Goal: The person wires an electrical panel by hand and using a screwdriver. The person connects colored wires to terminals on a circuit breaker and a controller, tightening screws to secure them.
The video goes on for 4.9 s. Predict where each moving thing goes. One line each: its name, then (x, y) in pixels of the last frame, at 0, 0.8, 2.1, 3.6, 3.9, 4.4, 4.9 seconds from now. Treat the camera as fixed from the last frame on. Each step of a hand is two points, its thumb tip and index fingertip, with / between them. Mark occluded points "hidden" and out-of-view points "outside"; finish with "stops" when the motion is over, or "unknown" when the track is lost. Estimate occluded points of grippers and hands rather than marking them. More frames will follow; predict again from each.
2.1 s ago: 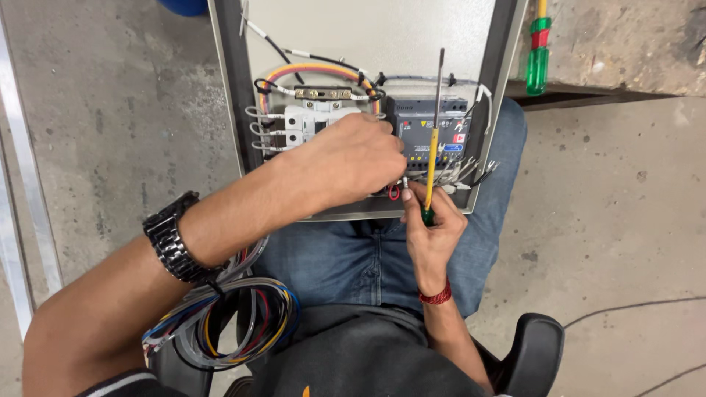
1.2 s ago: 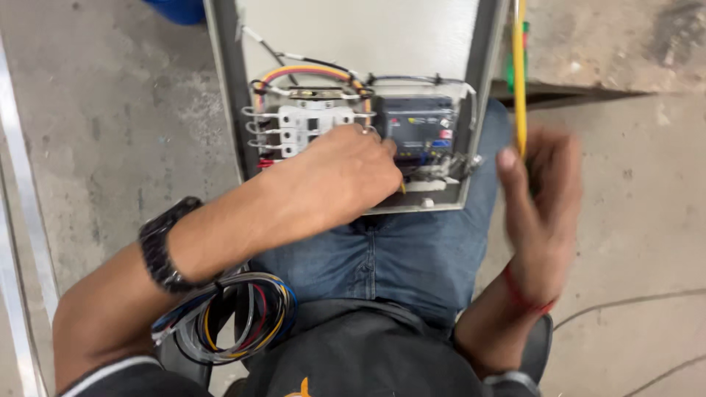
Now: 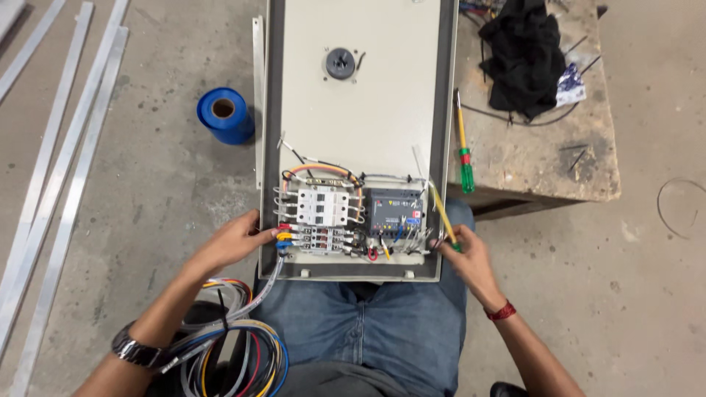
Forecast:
long yellow screwdriver with green handle: (439, 207) (488, 186) (468, 185) (453, 199) (450, 201) (442, 201) (459, 220)
gray electrical panel with breaker and controller: (355, 127) (363, 119) (366, 125) (361, 163) (358, 164) (361, 162) (364, 162)
left hand: (275, 234)/(264, 228) (263, 234)/(277, 198) (267, 227)/(275, 187) (268, 201)/(265, 168) (266, 200)/(264, 166) (264, 200)/(263, 172) (266, 230)/(264, 194)
right hand: (438, 242)/(445, 237) (472, 229)/(467, 214) (464, 218)/(465, 228) (453, 228)/(459, 226) (454, 229)/(460, 231) (446, 226)/(452, 225) (457, 248)/(462, 247)

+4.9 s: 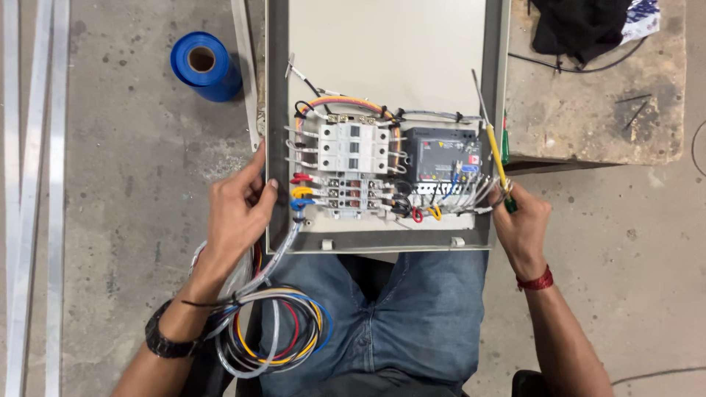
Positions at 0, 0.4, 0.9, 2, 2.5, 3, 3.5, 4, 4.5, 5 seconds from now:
long yellow screwdriver with green handle: (495, 152) (513, 147) (524, 140) hidden (587, 213) (585, 185) (604, 184) (598, 182) (558, 198) (514, 193)
gray electrical panel with breaker and controller: (384, 88) (374, 93) (396, 79) stops
left hand: (272, 182)/(264, 139) (268, 186)/(255, 141) (258, 193)/(255, 161) (425, 209)/(434, 188) (426, 227)/(424, 217) (461, 222)/(439, 218) (433, 229)/(431, 218) (426, 226)/(426, 210) (429, 232)/(426, 223) (427, 232)/(424, 221)
right hand: (493, 185)/(498, 184) (491, 186)/(491, 181) (503, 190)/(508, 174) unknown

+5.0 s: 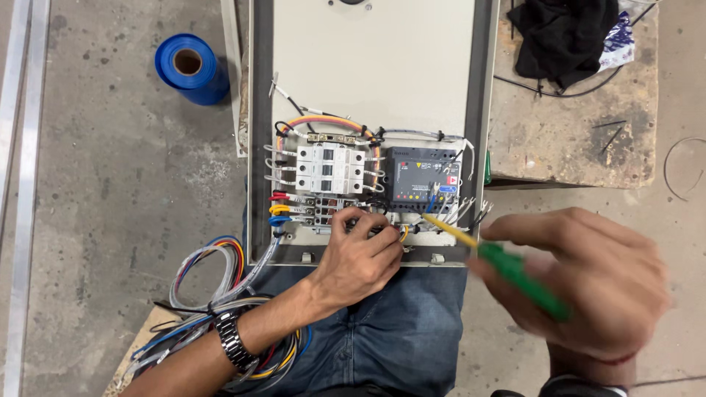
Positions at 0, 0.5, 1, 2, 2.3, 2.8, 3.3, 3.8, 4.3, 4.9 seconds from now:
long yellow screwdriver with green handle: (477, 245) (498, 247) (485, 244) (473, 271) (466, 244) (490, 223) (499, 224) (497, 215) (492, 213) (633, 123)
left hand: (398, 258)/(396, 248) (397, 258)/(394, 251) (399, 258)/(396, 250) (399, 268)/(396, 259) (403, 267)/(404, 226) (455, 231)/(477, 213) (473, 239)/(478, 207) (452, 225)/(459, 207) (425, 240)/(426, 196) (408, 236)/(404, 225)
right hand: (473, 253)/(512, 257) (505, 297)/(536, 256) (565, 336)/(555, 294) (597, 367)/(582, 340) (572, 305)/(558, 259) (519, 262)/(562, 207) (552, 213)/(570, 181) (565, 231)/(591, 186) (544, 223)/(579, 199) (704, 172)/(700, 160)

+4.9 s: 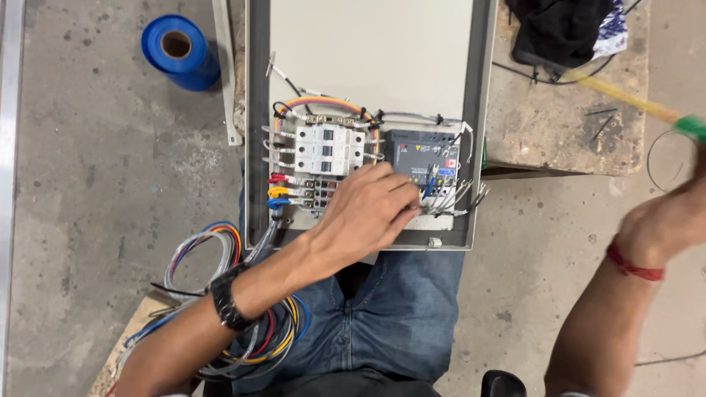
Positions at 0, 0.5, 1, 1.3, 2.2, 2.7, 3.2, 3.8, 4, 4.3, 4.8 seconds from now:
long yellow screwdriver with green handle: (640, 104) (511, 117) (510, 128) stops
short yellow wire with white ferrule: (418, 212) (418, 212) (418, 212) (430, 199) (422, 197) (421, 197) (417, 205) (418, 200) (420, 201) (422, 203) (422, 196)
left hand: (413, 214)/(409, 203) (394, 209)/(403, 196) (395, 213)/(391, 207) (394, 218)/(399, 202) (404, 215)/(402, 207) (398, 209)/(409, 195) (410, 215)/(417, 202) (417, 216)/(418, 212) (419, 214)/(426, 209) (419, 213)/(425, 209) (410, 213)/(425, 200)
right hand: outside/(704, 142) (529, 147)/(538, 147) (465, 162)/(479, 164) (427, 206)/(435, 196) (415, 227)/(417, 218) (419, 228)/(427, 220) (411, 232)/(426, 231) (414, 230)/(415, 222) (415, 231)/(418, 225) (415, 230)/(416, 225) (415, 229)/(422, 218)

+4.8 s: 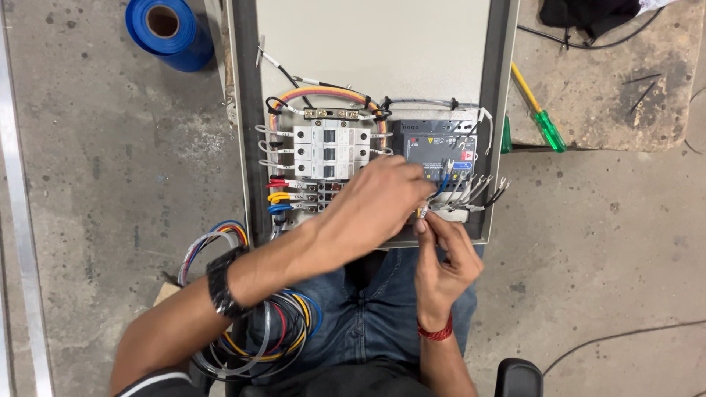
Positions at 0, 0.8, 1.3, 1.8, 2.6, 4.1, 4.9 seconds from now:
long yellow screwdriver with green handle: (534, 104) (534, 104) (534, 104) (534, 104) (534, 104) (534, 104) (527, 86)
short yellow wire with white ferrule: (421, 213) (415, 211) (415, 209) (414, 208) hidden (401, 182) (406, 201)
left hand: (415, 206)/(431, 190) (384, 233)/(390, 216) (385, 233)/(393, 218) (383, 235)/(389, 219) (390, 217)/(392, 206) (397, 215)/(398, 181) (404, 214)/(403, 190)
right hand: (421, 220)/(429, 208) (418, 219)/(423, 208) (417, 214)/(421, 203) (418, 209)/(418, 205) (418, 212)/(420, 205) (407, 219)/(403, 182) (527, 129)/(537, 109)

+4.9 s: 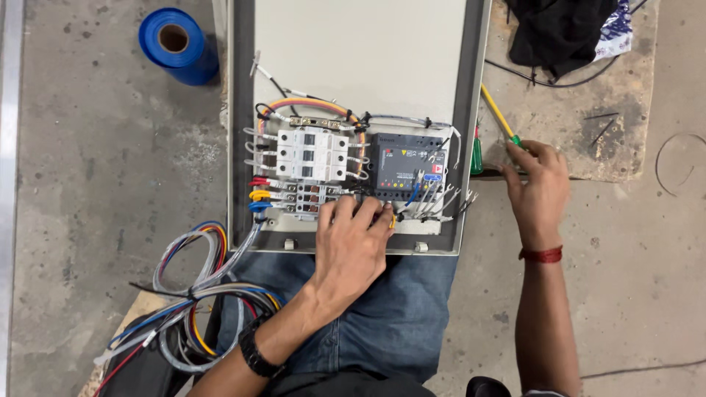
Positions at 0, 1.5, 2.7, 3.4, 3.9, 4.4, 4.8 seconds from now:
long yellow screwdriver with green handle: (505, 126) (536, 240) (464, 217) (476, 207) (473, 202) (477, 201) (472, 217)
left hand: (390, 234)/(390, 210) (388, 229)/(391, 208) (386, 228)/(389, 207) (387, 224)/(390, 203) (386, 222)/(390, 202) (380, 218)/(381, 208) (373, 217)/(379, 201)
right hand: (505, 164)/(514, 147) (625, 263)/(650, 243) (504, 266)/(496, 231) (525, 215)/(540, 199) (498, 223)/(543, 206) (541, 232)/(513, 197) (489, 253)/(498, 213)

